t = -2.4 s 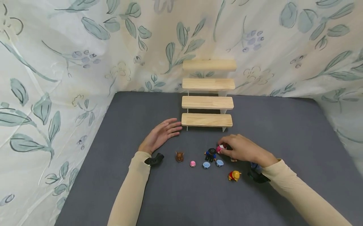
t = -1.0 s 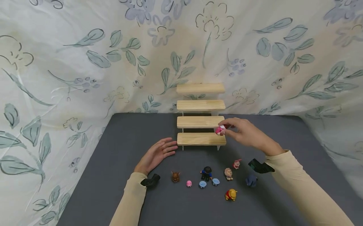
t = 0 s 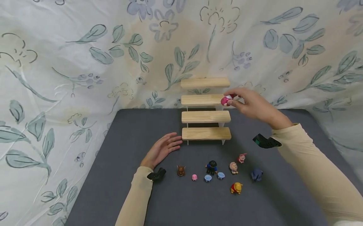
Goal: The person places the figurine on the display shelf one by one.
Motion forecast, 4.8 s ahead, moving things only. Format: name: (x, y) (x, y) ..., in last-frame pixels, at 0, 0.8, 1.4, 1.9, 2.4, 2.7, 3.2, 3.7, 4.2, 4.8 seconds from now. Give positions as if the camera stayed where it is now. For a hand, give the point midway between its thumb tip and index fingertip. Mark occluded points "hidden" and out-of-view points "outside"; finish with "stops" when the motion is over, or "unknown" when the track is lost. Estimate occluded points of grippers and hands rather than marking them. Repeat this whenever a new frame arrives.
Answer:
pink bear figurine with white hat: (226, 100) (224, 81) (225, 71) (225, 73) (225, 74) (224, 76) stops
right hand: (228, 100) (226, 76) (228, 66) (227, 70) (227, 72) (226, 73) (225, 73) (226, 70) (225, 71) (221, 93)

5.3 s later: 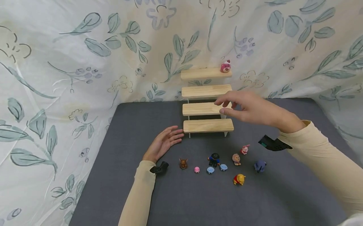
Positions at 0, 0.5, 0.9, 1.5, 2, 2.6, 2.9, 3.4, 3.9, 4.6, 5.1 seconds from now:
right hand: (219, 109) (218, 132) (217, 140) (215, 147) (216, 149) (215, 155) (214, 159) (214, 162) (214, 160) (214, 159) (215, 157)

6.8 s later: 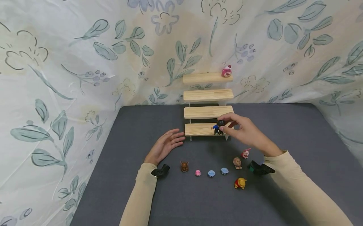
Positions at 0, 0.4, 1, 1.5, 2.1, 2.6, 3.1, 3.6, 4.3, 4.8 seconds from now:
toy man figurine in blue and black: (219, 127) (217, 117) (216, 98) (215, 88) (217, 77) (218, 71) (216, 69) (214, 69) (213, 72) (214, 73)
right hand: (221, 125) (219, 113) (217, 93) (217, 81) (218, 70) (218, 63) (215, 61) (213, 60) (213, 64) (214, 64)

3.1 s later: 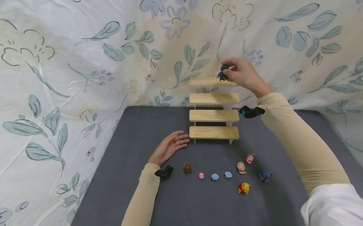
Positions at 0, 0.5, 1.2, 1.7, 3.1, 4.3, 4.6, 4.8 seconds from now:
right hand: (223, 65) (221, 65) (220, 68) (221, 68) (230, 90) (240, 118) (241, 122) (242, 125)

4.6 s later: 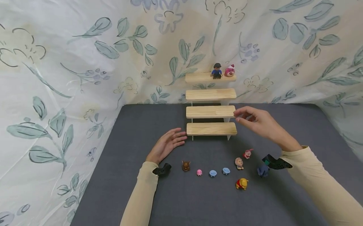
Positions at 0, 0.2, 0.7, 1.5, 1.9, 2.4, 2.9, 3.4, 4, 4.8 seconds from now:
pink Piglet figurine: (247, 154) (247, 154) (247, 154) (247, 154) (247, 154) (247, 154) (247, 153) (245, 152) (244, 150) (243, 144)
right hand: (237, 117) (238, 120) (243, 125) (245, 138) (244, 148) (243, 153) (243, 154) (243, 152) (243, 149) (245, 142)

